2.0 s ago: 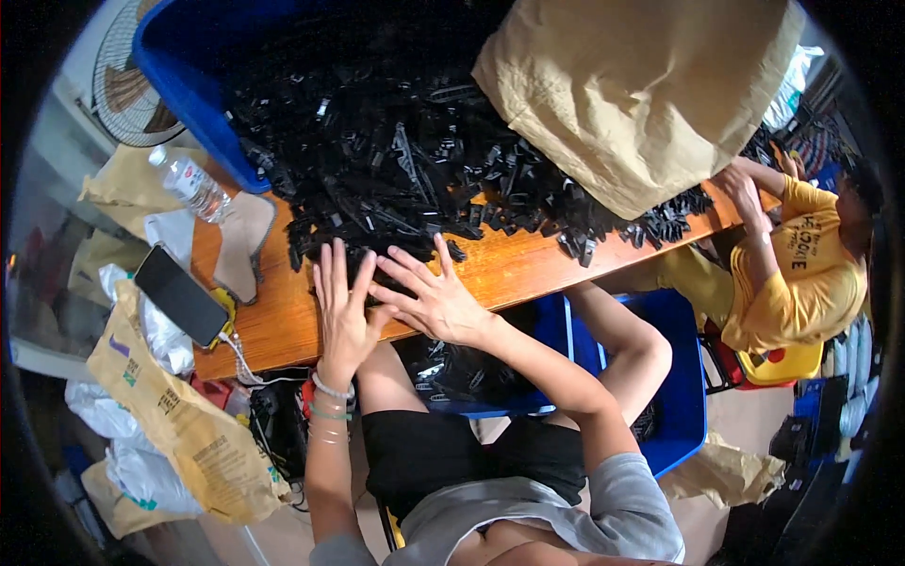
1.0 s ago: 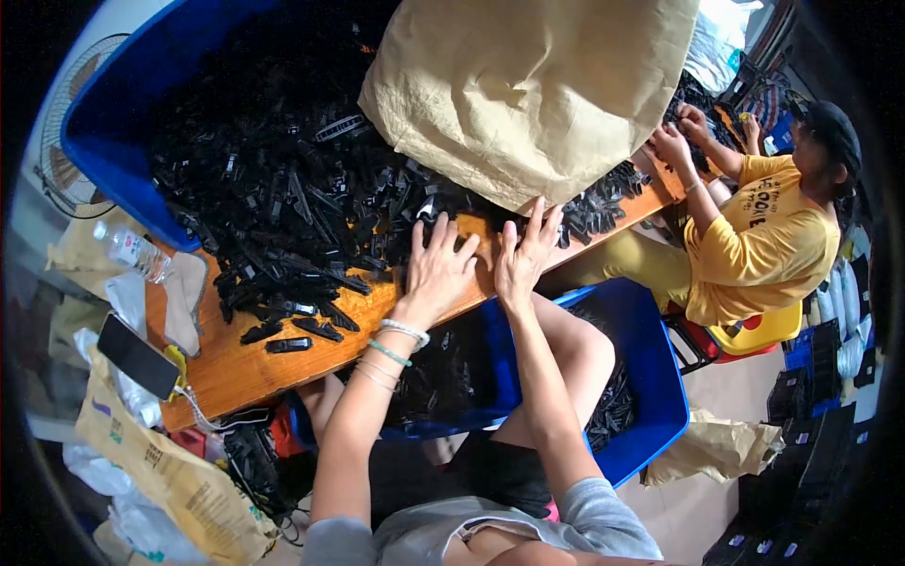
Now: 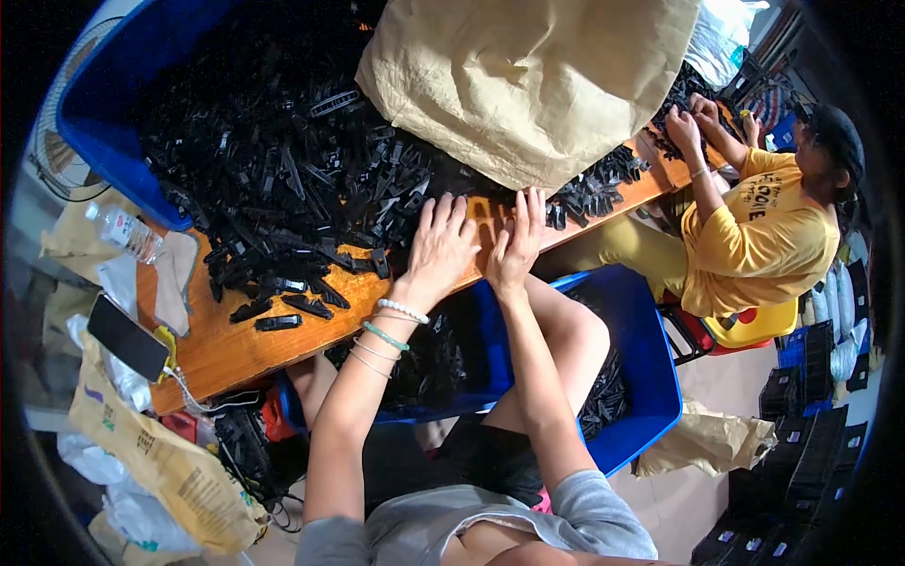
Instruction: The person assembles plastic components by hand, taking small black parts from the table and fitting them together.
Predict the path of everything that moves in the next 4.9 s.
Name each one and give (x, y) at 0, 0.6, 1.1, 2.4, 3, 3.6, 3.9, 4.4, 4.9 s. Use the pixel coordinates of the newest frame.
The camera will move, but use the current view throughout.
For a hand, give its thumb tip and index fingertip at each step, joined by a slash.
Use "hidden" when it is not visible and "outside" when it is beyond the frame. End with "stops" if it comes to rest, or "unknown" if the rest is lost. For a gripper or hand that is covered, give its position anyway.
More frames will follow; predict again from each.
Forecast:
long black plastic clip base: (308, 306) (308, 306) (308, 306) (308, 306) (308, 306) (308, 306) (305, 318) (330, 316) (325, 313)
small black plastic clip lever: hidden hidden hidden hidden hidden (406, 308) (401, 309) (369, 316) (364, 318)
left hand: (473, 243)/(469, 219) (468, 284)/(474, 261) (453, 336)/(459, 310) (480, 224)/(473, 228) (382, 272)/(385, 281) (308, 301)/(310, 289) (331, 333)/(326, 316) (348, 326)/(336, 304) (343, 328)/(338, 308)
right hand: (507, 222)/(522, 189) (477, 210)/(479, 192) (478, 215)/(484, 196) (497, 228)/(496, 212) (540, 261)/(543, 240) (407, 321)/(411, 299) (404, 318)/(402, 293) (375, 329)/(378, 307) (370, 331)/(371, 309)

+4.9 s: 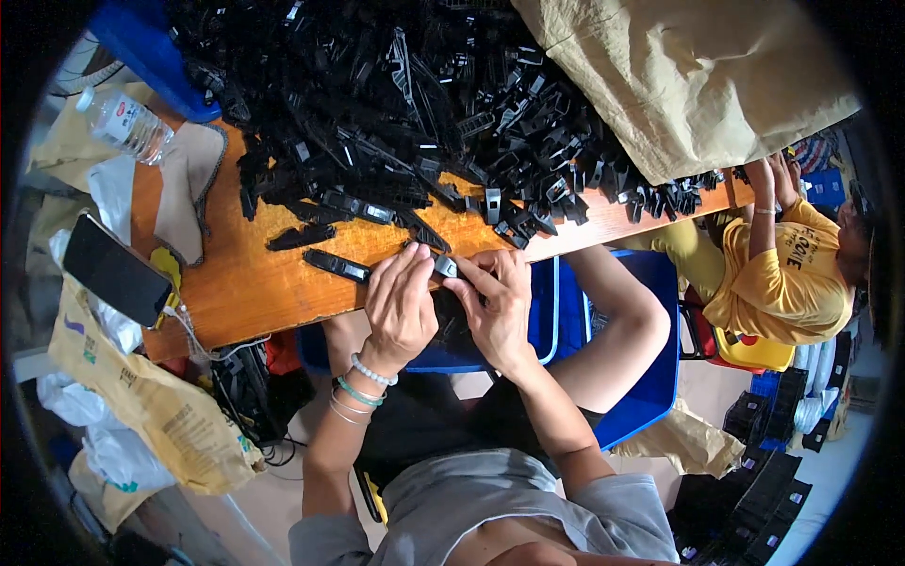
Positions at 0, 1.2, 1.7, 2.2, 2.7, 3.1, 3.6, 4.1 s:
long black plastic clip base: (337, 266) (337, 266) (337, 266) (337, 266) (392, 269) (433, 264) (423, 259) hidden
long black plastic clip base: (433, 265) (490, 272) (481, 268) hidden hidden hidden hidden hidden
small black plastic clip lever: (447, 266) (522, 242) (488, 264) hidden hidden hidden hidden hidden
small black plastic clip lever: hidden hidden hidden hidden (552, 228) (465, 265) (438, 259) hidden
long black plastic clip base: hidden hidden hidden (370, 225) (370, 225) (370, 225) (370, 225) (406, 234)
left hand: (421, 276)/(424, 252) (443, 265)/(440, 245) (443, 268)/(449, 252) (332, 280)/(332, 269) (391, 278)/(389, 254) (425, 271)/(416, 241) (409, 266)/(406, 253) (395, 244)/(395, 221)
right hand: (451, 282)/(459, 257) (526, 253)/(517, 234) (491, 275)/(493, 255) (540, 260)/(541, 244) (552, 241)/(557, 217) (463, 278)/(465, 252) (450, 273)/(452, 251) (504, 233)/(527, 214)

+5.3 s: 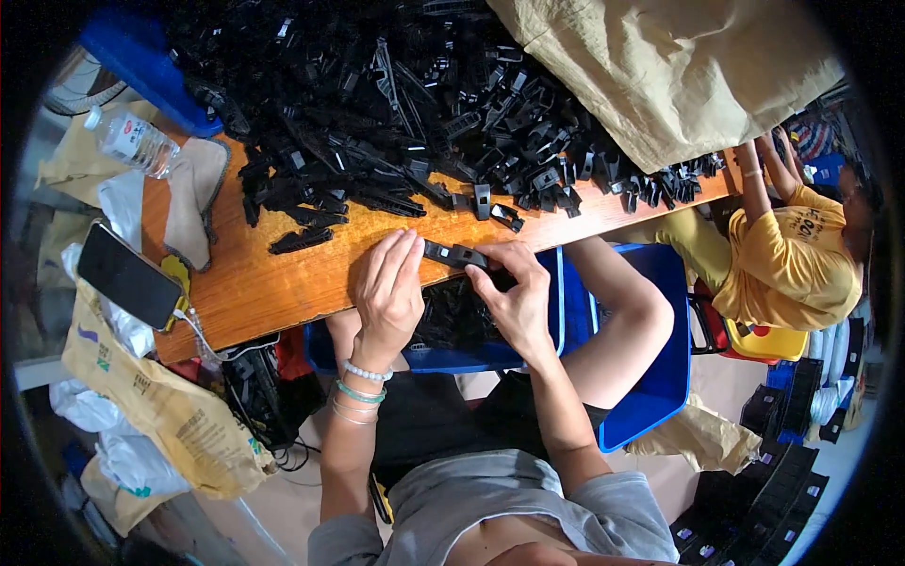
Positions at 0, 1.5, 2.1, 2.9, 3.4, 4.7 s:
small black plastic clip lever: (472, 259) (486, 234) (461, 257) hidden hidden hidden
small black plastic clip lever: (482, 201) (482, 201) (482, 201) (472, 215) (478, 220) hidden
left hand: (411, 260)/(418, 236) (428, 264)/(422, 250) (437, 268)/(434, 253) (432, 247)/(432, 217) (420, 248)/(422, 225) (396, 206)/(374, 205)
right hand: (470, 271)/(479, 249) (480, 243)/(488, 220) (471, 269)/(469, 242) (478, 249)/(460, 224) (476, 231)/(485, 220) (491, 218)/(508, 208)

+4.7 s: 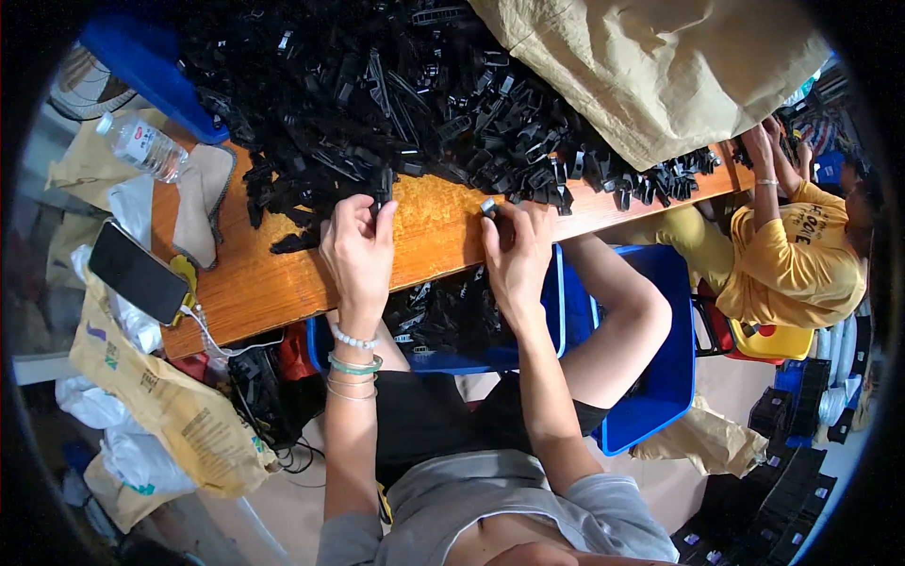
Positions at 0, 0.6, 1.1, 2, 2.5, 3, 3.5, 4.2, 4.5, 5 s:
long black plastic clip base: (382, 194) (430, 259) hidden hidden hidden hidden hidden hidden hidden hidden
small black plastic clip lever: (492, 212) (446, 257) hidden hidden hidden hidden hidden hidden hidden hidden
long black plastic clip base: hidden (378, 211) (388, 215) (427, 243) (422, 251) hidden hidden hidden hidden hidden
small black plastic clip lever: hidden hidden (537, 203) (474, 224) (439, 247) hidden hidden hidden hidden hidden
small black plastic clip lever: hidden hidden hidden hidden hidden hidden (491, 212) (451, 245) (443, 254) hidden
left hand: (394, 208)/(373, 207) (427, 264)/(426, 250) (385, 227)/(390, 205) (403, 255)/(406, 235) (407, 256)/(410, 239) (348, 200)/(350, 179) (425, 266)/(418, 253) (410, 254)/(410, 239) (419, 257)/(420, 241) (400, 201)/(392, 183)
right hand: (486, 219)/(503, 209) (454, 267)/(450, 247) (512, 195)/(532, 188) (478, 233)/(484, 211) (453, 258)/(443, 234) (509, 222)/(510, 208) (490, 217)/(500, 198) (463, 256)/(457, 236) (455, 269)/(451, 248) (469, 220)/(487, 196)

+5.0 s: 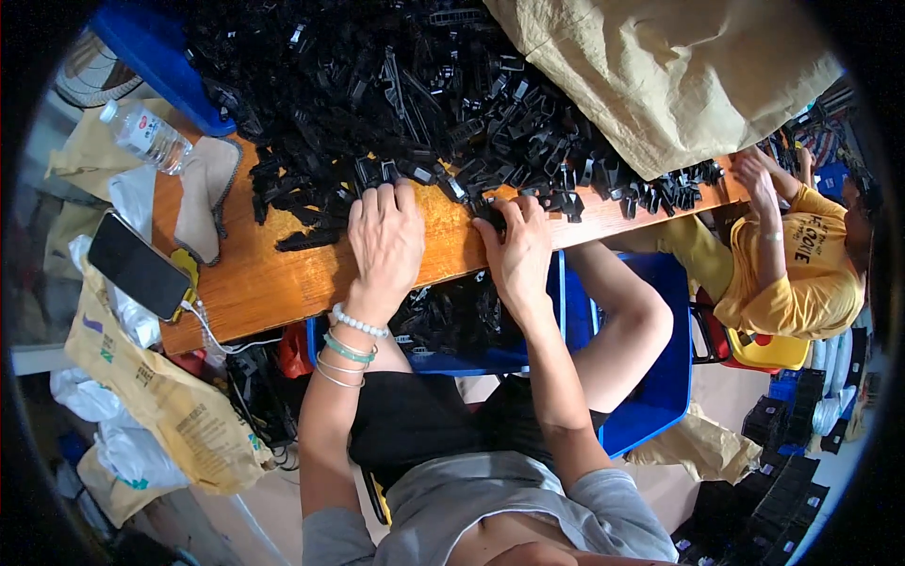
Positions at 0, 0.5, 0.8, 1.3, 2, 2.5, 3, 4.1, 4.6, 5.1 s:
long black plastic clip base: (387, 174) (436, 249) (440, 256) (437, 259) (434, 266) hidden hidden hidden hidden hidden
small black plastic clip lever: (493, 216) (502, 231) (474, 236) (463, 258) (447, 264) hidden hidden hidden hidden hidden
long black plastic clip base: hidden (392, 212) (392, 212) (392, 212) (392, 212) (411, 229) (429, 246) (436, 254) hidden hidden
small black plastic clip lever: hidden hidden hidden (479, 217) (484, 217) (487, 217) (514, 222) (466, 251) hidden hidden
long black plastic clip base: hidden (424, 182) (424, 182) (424, 182) (424, 182) (424, 182) (424, 182) (424, 182) (424, 182) (429, 232)
left hand: (410, 202)/(402, 184) (410, 259)/(414, 240) (413, 263)/(417, 245) (412, 264)/(419, 245) (420, 272)/(426, 253) (418, 222)/(400, 206) (423, 260)/(415, 238) (417, 265)/(412, 247) (435, 253)/(431, 232) (419, 246)/(415, 233)
right hand: (477, 223)/(495, 200) (510, 227)/(494, 212) (476, 239)/(463, 217) (470, 269)/(464, 245) (456, 275)/(446, 248) (477, 220)/(499, 201) (506, 228)/(508, 196) (473, 263)/(467, 237) (470, 294)/(462, 259) (503, 216)/(506, 205)

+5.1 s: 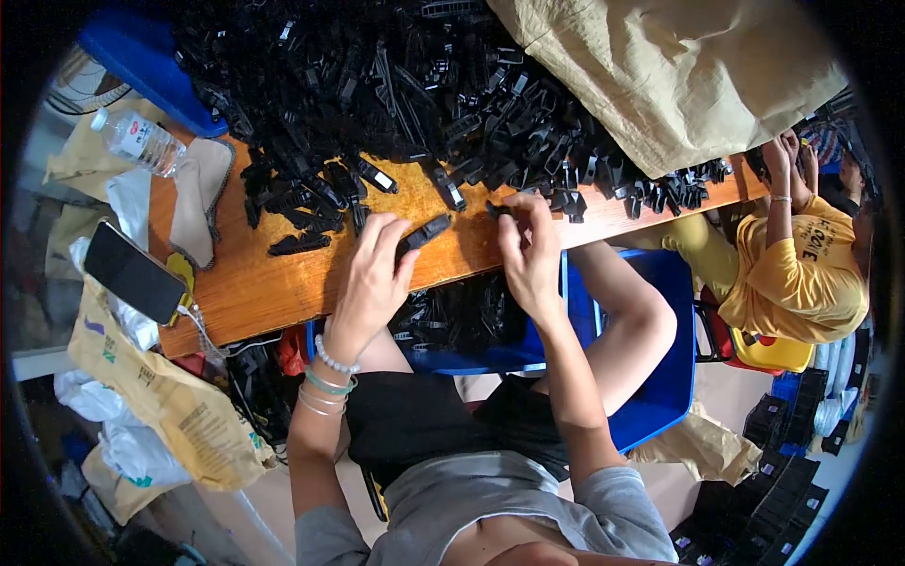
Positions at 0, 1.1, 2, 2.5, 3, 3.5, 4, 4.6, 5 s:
long black plastic clip base: (445, 187) (445, 187) (446, 245) (448, 246) hidden hidden hidden hidden hidden
long black plastic clip base: hidden hidden (403, 167) (403, 167) (418, 173) (436, 232) (442, 249) (440, 253) hidden
small black plastic clip lever: hidden hidden hidden hidden hidden (507, 184) (472, 249) (455, 251) hidden
left hand: (415, 248)/(410, 234) (420, 216)/(421, 195) (430, 246)/(427, 230) (430, 248)/(431, 232) (420, 196)/(417, 174) (432, 235)/(425, 209) (421, 259)/(421, 243) (435, 264)/(428, 245) (371, 225)/(371, 208)
right hand: (503, 216)/(505, 204) (493, 234)/(489, 221) (481, 261)/(481, 228) (471, 267)/(476, 241) (504, 268)/(497, 245) (511, 197)/(509, 174) (475, 262)/(471, 235) (461, 267)/(456, 236) (495, 184)/(488, 174)

